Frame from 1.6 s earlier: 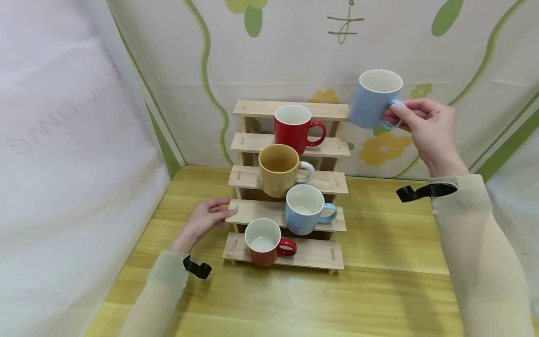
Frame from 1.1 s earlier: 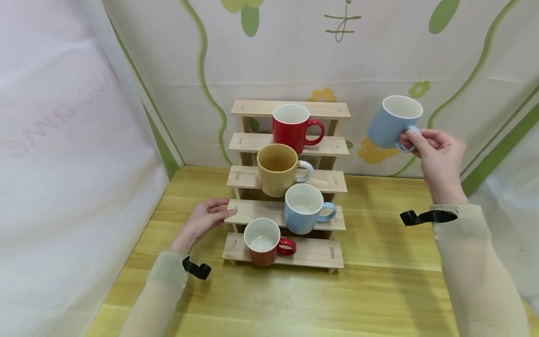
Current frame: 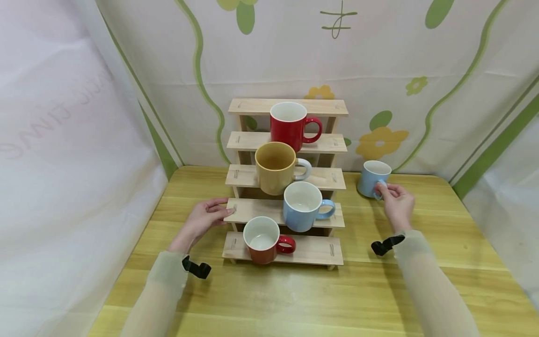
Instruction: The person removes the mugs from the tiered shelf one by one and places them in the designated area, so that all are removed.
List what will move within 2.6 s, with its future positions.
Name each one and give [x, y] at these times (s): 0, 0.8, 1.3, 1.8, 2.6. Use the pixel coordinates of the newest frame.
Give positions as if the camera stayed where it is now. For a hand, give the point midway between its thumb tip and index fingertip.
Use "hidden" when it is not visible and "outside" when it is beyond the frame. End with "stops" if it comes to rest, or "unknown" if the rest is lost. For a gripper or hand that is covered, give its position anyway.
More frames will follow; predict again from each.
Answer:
right hand: [382, 185] [381, 195] [402, 177] [386, 151] [328, 128]

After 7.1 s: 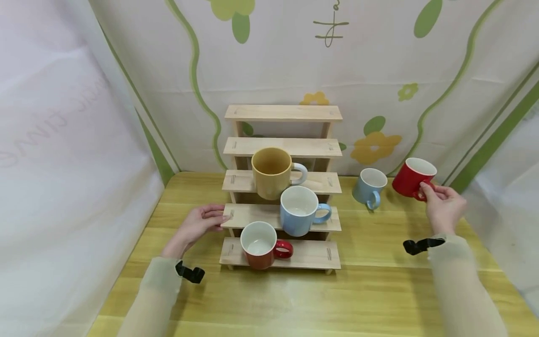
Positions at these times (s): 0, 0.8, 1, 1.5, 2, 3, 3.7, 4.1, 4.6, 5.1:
red mug with white inside: [414, 178] [398, 189] stops
right hand: [430, 186] [408, 197] [407, 199] [405, 200] [428, 171] [316, 165] [294, 170] stops

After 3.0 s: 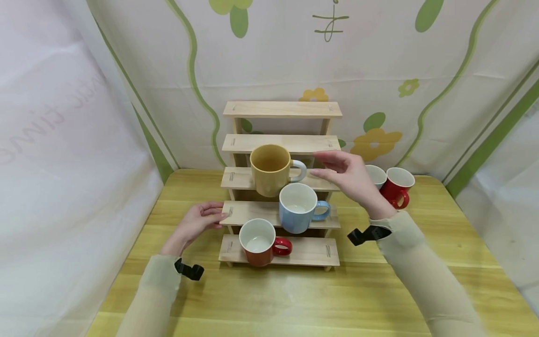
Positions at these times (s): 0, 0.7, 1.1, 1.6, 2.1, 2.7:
yellow mug with white handle: [271, 170] [271, 170] [271, 170] [271, 170] [274, 165] [297, 144]
right hand: [316, 162] [293, 167] [293, 167] [293, 169] [295, 165] [322, 144]

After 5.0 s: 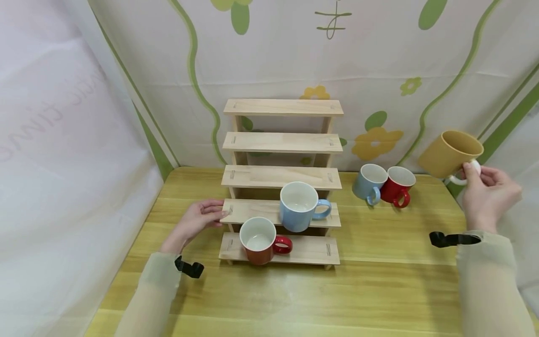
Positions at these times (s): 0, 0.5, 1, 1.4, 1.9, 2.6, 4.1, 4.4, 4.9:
yellow mug with white handle: [450, 154] [444, 172] [434, 186] [431, 186] stops
right hand: [475, 164] [465, 182] [452, 193] [445, 195] [443, 194] [447, 148] [325, 203] [322, 207] [322, 208]

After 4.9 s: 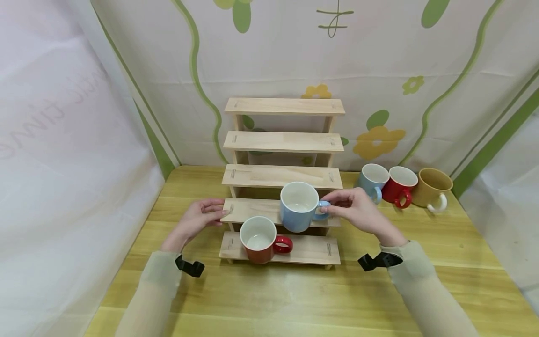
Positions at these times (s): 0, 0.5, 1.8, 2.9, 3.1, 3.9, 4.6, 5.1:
light blue mug: [299, 207] [299, 208] [307, 202] [390, 168] [396, 172] [407, 203] [397, 211] [395, 208]
right hand: [323, 208] [322, 214] [333, 209] [416, 184] [420, 189] [427, 219] [413, 226] [408, 224]

